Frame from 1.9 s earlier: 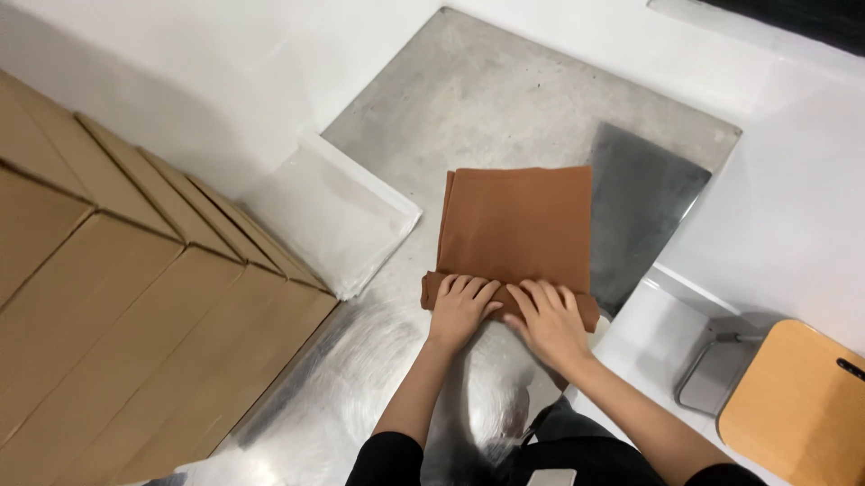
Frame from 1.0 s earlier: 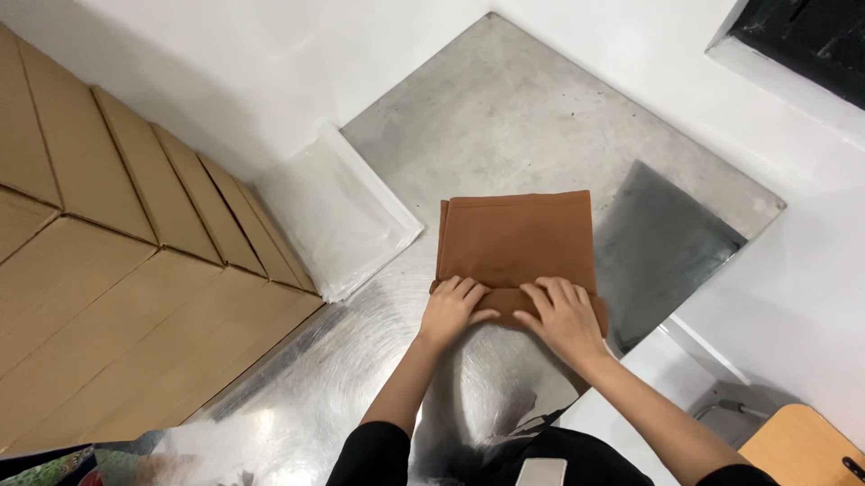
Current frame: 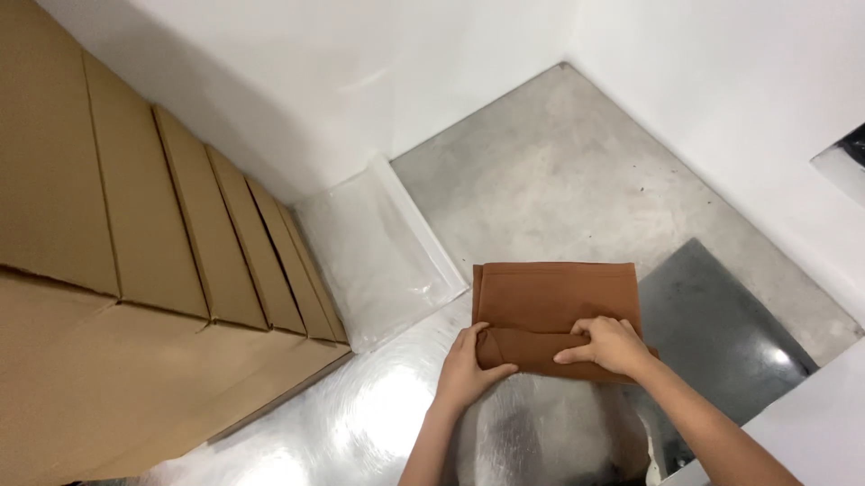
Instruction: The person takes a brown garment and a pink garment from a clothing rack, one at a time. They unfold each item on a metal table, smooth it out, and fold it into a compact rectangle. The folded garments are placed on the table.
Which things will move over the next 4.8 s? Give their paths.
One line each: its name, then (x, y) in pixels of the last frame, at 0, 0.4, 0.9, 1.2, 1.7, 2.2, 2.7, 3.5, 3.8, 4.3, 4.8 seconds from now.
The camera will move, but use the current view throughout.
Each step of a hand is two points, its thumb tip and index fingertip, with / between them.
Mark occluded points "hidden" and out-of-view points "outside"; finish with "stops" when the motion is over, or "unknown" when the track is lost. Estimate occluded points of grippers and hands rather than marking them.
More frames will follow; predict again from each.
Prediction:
rust-brown garment: (556, 319) (606, 326) (627, 332) (629, 335) (606, 323) (589, 306) (576, 297) (572, 274) (625, 268) (817, 262) (834, 267)
left hand: (517, 366)/(487, 322) (530, 369)/(518, 363) (537, 362)/(526, 362) (542, 363)/(532, 369) (587, 384)/(572, 338) (564, 310)/(543, 310) (569, 332)/(549, 292) (528, 291)/(544, 259) (565, 285)/(585, 243) (677, 334)/(662, 295) (627, 325)/(605, 298)
right hand: (552, 358)/(572, 338) (607, 355)/(622, 349) (604, 395)/(594, 344) (603, 386)/(601, 340) (592, 382)/(592, 339) (587, 352)/(579, 307) (586, 326)/(573, 283) (581, 301)/(557, 271) (640, 292)/(616, 265) (809, 294)/(818, 253) (767, 265)/(772, 225)

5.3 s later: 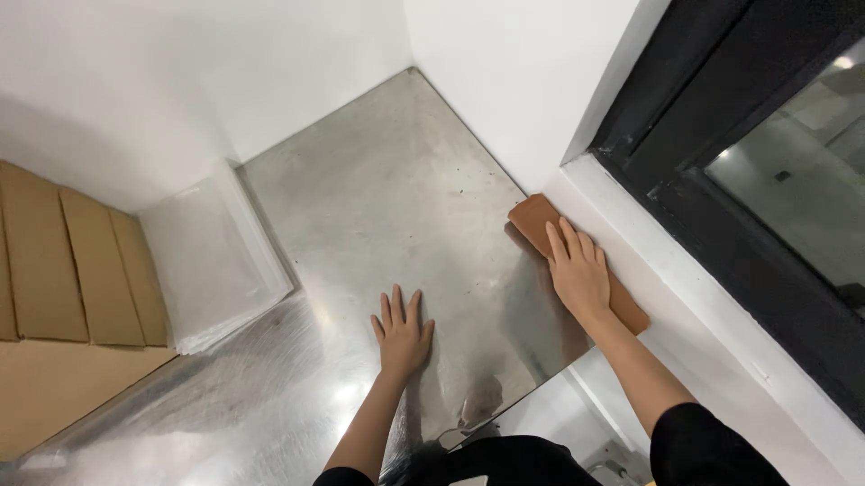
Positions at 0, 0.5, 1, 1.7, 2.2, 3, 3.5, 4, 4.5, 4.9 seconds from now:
left hand: (431, 323)/(418, 292) (433, 320)/(420, 293) (371, 329)/(355, 306) outside outside outside outside outside outside outside
right hand: (552, 257)/(547, 222) (536, 258)/(547, 223) (462, 260)/(465, 223) outside outside outside outside outside unknown

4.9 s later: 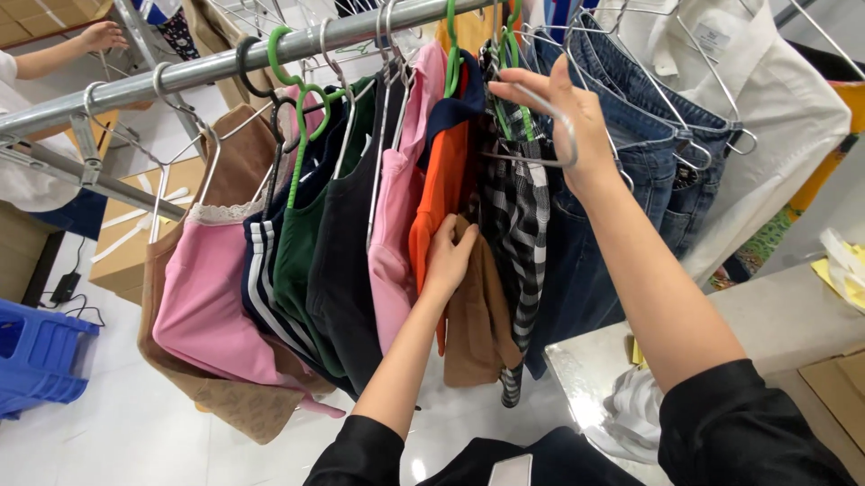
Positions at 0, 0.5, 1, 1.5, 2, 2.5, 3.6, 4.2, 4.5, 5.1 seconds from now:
brown short-sleeved T-shirt: (477, 308) (480, 347) (505, 399) outside outside hidden outside outside hidden hidden
silver metal hanger: (541, 128) (494, 165) (494, 165) (494, 165) hidden hidden hidden hidden hidden hidden
left hand: (474, 227)/(458, 239) (472, 270)/(473, 282) (499, 433)/(486, 436) outside outside outside unknown
right hand: (562, 61)/(498, 77) (581, 210)/(551, 208) (517, 439)/(530, 406) outside unknown

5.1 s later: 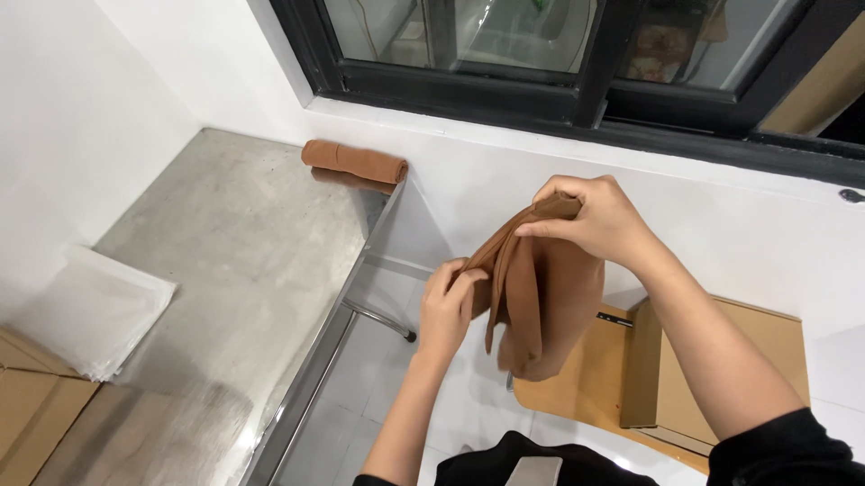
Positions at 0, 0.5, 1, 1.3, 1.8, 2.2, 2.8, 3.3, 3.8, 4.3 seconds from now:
brown short-sleeved T-shirt: (538, 281) (560, 273) (591, 277) (598, 276) (612, 279) (563, 278) (478, 277) (397, 337) (349, 403) (344, 421)
left hand: (469, 278)/(482, 276) (509, 277)/(501, 269) (504, 301)/(502, 298) (497, 300)/(497, 298) (501, 296)/(501, 293) (422, 264)/(421, 266) (369, 310)/(370, 313) (300, 427)/(301, 432) outside outside
right hand: (524, 231)/(534, 212) (560, 219)/(573, 202) (610, 190)/(632, 182) (623, 195)/(643, 187) (659, 199)/(676, 190) (660, 216)/(658, 196) (588, 198)/(574, 190) (452, 205)/(432, 208) (359, 226)/(336, 226) (356, 285)/(344, 264)

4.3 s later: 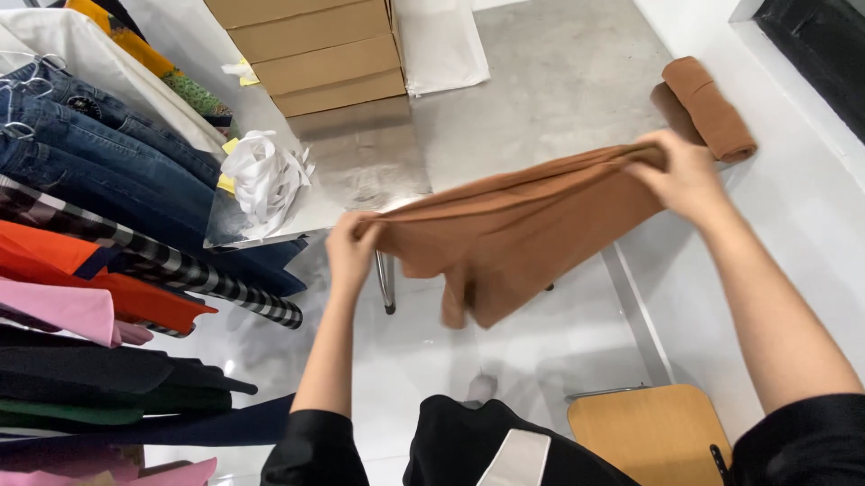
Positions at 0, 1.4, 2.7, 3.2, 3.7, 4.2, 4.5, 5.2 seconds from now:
brown short-sleeved T-shirt: (514, 232) (544, 121) (559, 106) (556, 91) (560, 106) (559, 123) (561, 119) (561, 116)
left hand: (378, 225)/(380, 219) (409, 111)/(404, 109) (474, 97)/(458, 108) (492, 93)/(468, 65) (516, 136)/(501, 113) (518, 141)/(503, 125) (519, 82)/(508, 92) (528, 63)/(528, 63)
right hand: (622, 166)/(633, 144) outside (523, 69)/(521, 72) (489, 75)/(496, 94) (546, 61)/(545, 64) (592, 103)/(612, 96) (600, 49)/(608, 49) (597, 45)/(592, 55)

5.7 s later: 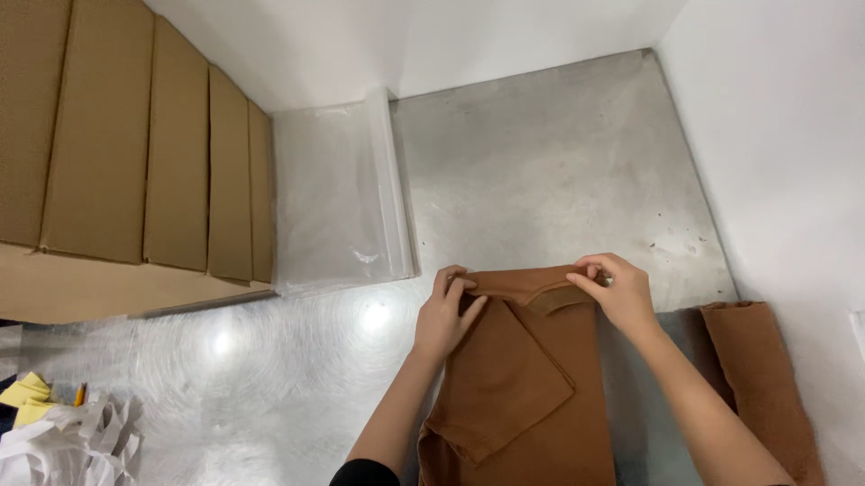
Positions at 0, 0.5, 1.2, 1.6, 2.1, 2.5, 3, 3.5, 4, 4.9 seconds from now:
brown short-sleeved T-shirt: (520, 378) (518, 388) (522, 408) (524, 414) (520, 441) (518, 440) (509, 460) (511, 466) (522, 426) (527, 436)
left hand: (483, 298)/(472, 290) (480, 293)/(471, 272) (476, 325)/(472, 326) (464, 321)/(468, 301) (460, 381)/(460, 377) (453, 374)/(457, 342) (452, 439)/(451, 404) (450, 427)/(449, 414) (456, 351)/(455, 315) (458, 371)/(459, 362)
right hand: (572, 278)/(577, 267) (550, 297)/(553, 262) (560, 324)/(561, 310) (571, 331)/(570, 308) (568, 373)/(575, 365) (553, 371)/(552, 347) (539, 410)/(554, 400) (502, 415)/(502, 382) (512, 331)/(503, 311) (518, 358)/(510, 329)

